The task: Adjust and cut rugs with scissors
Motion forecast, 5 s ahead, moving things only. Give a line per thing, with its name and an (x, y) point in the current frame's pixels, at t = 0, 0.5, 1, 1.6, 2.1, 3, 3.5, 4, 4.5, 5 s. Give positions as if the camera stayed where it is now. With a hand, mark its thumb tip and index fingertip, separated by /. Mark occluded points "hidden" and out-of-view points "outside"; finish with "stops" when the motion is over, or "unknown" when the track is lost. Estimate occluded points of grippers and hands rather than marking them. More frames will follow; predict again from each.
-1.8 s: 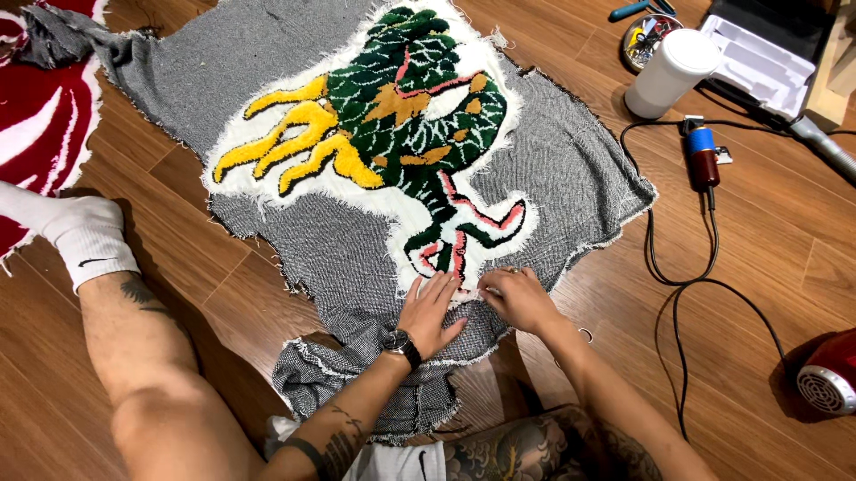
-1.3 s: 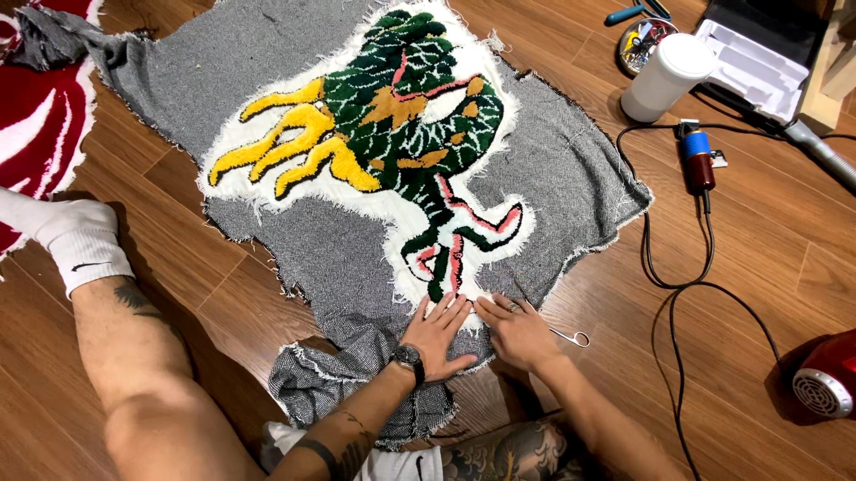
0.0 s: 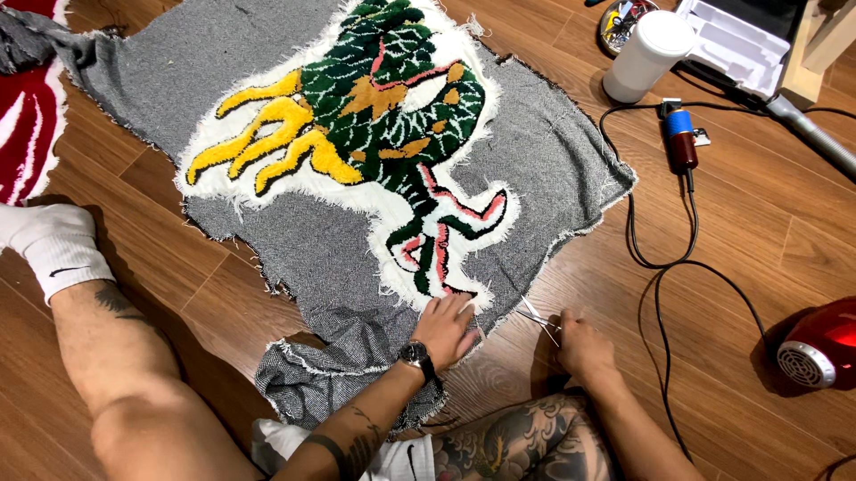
small silver scissors: (540, 319) (542, 322) (542, 330) (539, 337) (489, 351) (464, 355) (460, 350) (455, 343) stops
left hand: (481, 336)/(473, 307) (471, 307)/(470, 306) (476, 320)/(473, 310) (469, 335)/(475, 312) (479, 347)/(470, 316) (464, 319)/(460, 314) (463, 333)/(472, 314) (462, 319)/(463, 316) (462, 327)/(470, 314) (461, 324)/(463, 323)
right hand: (565, 354)/(567, 327) (558, 361)/(569, 331) (562, 368)/(572, 333) (543, 362)/(557, 347) (490, 362)/(494, 359) (455, 363)/(471, 353) (451, 350)/(458, 353) (449, 348)/(451, 356) (454, 343)/(455, 351) (450, 341)/(452, 352)

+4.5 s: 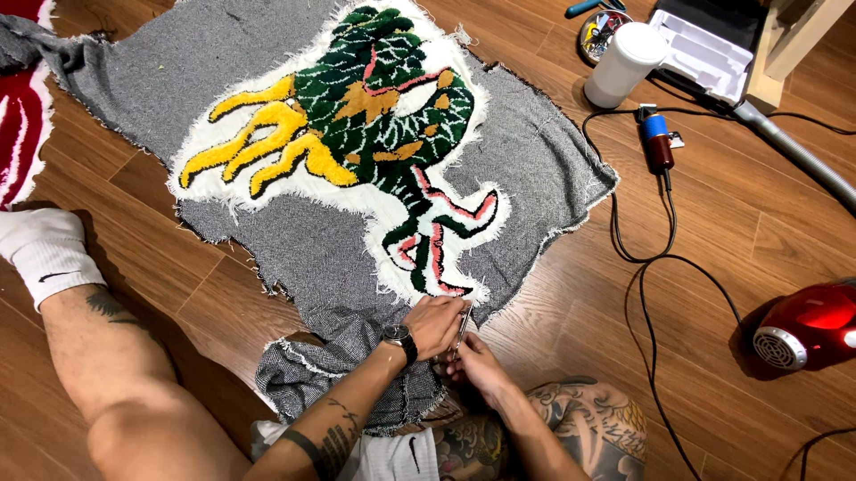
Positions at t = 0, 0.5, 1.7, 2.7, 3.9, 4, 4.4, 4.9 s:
small silver scissors: (461, 333) (455, 335) (458, 329) (461, 324) (499, 319) (503, 316) (513, 317) (520, 313)
left hand: (459, 320)/(466, 309) (458, 318)/(459, 317) (458, 315)/(462, 307) (458, 310)/(461, 307) (460, 316)/(459, 315) (464, 325)/(464, 321) (485, 321)/(490, 334) (460, 340)/(468, 352)
right hand: (451, 337)/(452, 345) (446, 337)/(448, 347) (449, 333)/(451, 343) (455, 324)/(453, 328) (495, 314)/(495, 338) (503, 317)/(501, 336) (518, 316)/(511, 336) (532, 327)/(522, 338)

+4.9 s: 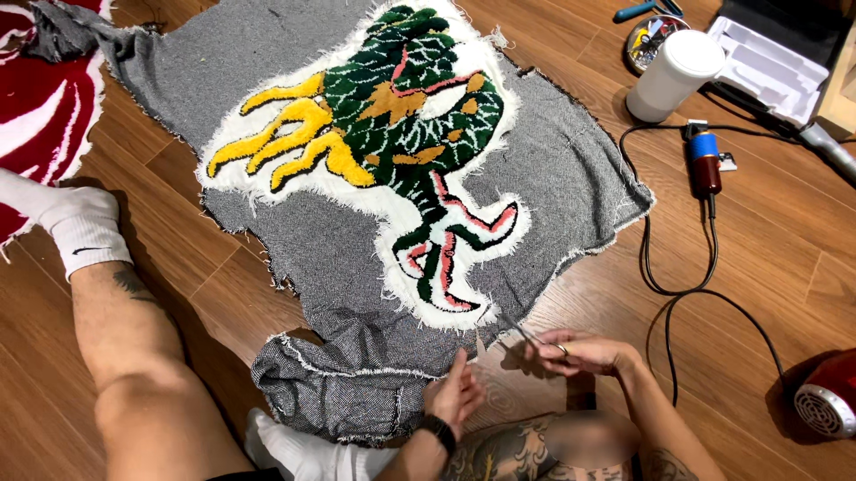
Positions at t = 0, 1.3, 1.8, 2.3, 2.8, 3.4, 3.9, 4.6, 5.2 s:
small silver scissors: (526, 334) (559, 232) (557, 235) (506, 294) (471, 229) (428, 148) (450, 181) (451, 275) (398, 319)
green dragon tufted rug on grey backing cloth: (387, 164) (383, 159) (379, 161) (386, 147) (368, 190) (360, 151) (364, 147) (355, 142) (353, 142)
left hand: (459, 355)/(468, 368) (442, 184)/(388, 152) (436, 180)/(386, 146) (425, 188)/(393, 146) (395, 242)/(372, 189) (386, 194)/(367, 149) (363, 237)/(335, 211) (353, 353)/(340, 324) (380, 325)/(375, 310)
right hand: (537, 352)/(525, 361) (550, 255)/(565, 230) (556, 259)/(566, 231) (515, 319)/(527, 289) unknown

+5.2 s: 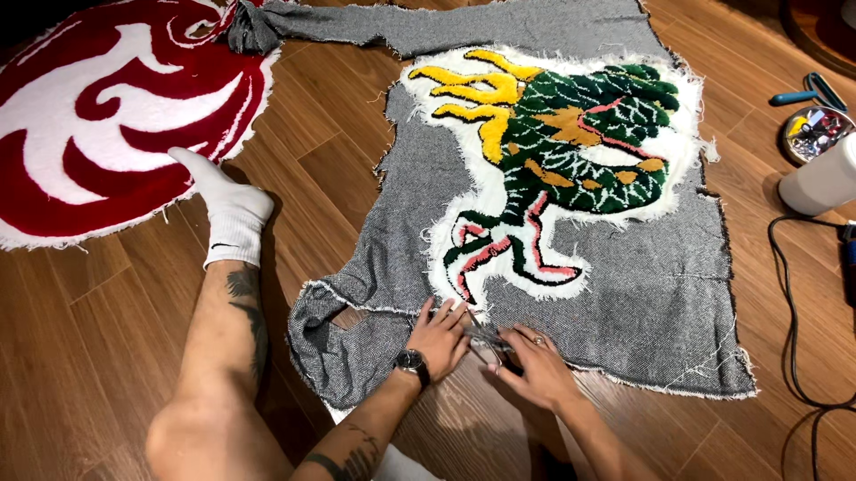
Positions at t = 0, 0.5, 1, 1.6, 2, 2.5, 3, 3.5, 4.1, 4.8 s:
small silver scissors: (492, 342) (513, 344) (492, 339) (487, 336) (489, 338) stops
left hand: (470, 338)/(467, 323) (475, 315)/(474, 311) (477, 312)/(468, 316) (474, 313)/(469, 311) (479, 324)/(476, 323) (474, 304)/(476, 320) (476, 308)/(473, 316) stops
right hand: (489, 366)/(499, 335) (498, 354)/(506, 332) (492, 347)/(484, 367) (488, 345)/(480, 364) (486, 349)/(482, 365) (491, 352)/(490, 366) (486, 355)/(486, 367) (485, 350)/(493, 368) (483, 353)/(486, 360) (483, 357)/(492, 370)

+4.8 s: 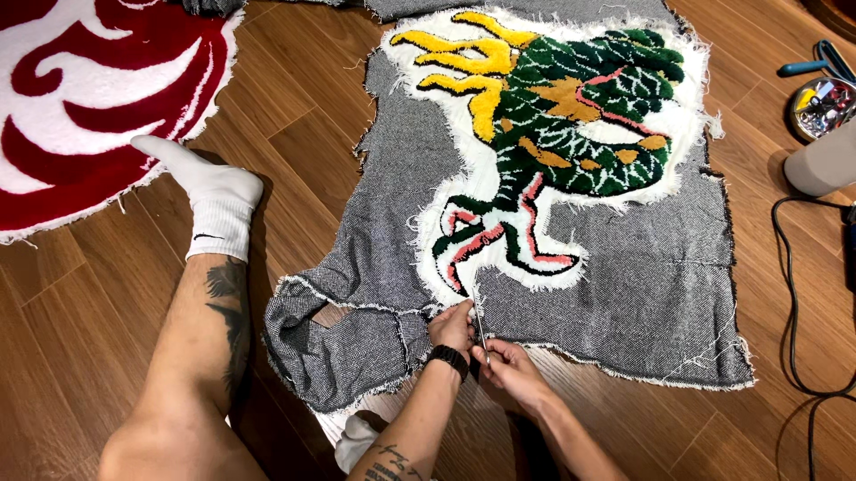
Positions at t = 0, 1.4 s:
right hand: (474, 349)/(483, 363) (486, 335)/(490, 349)

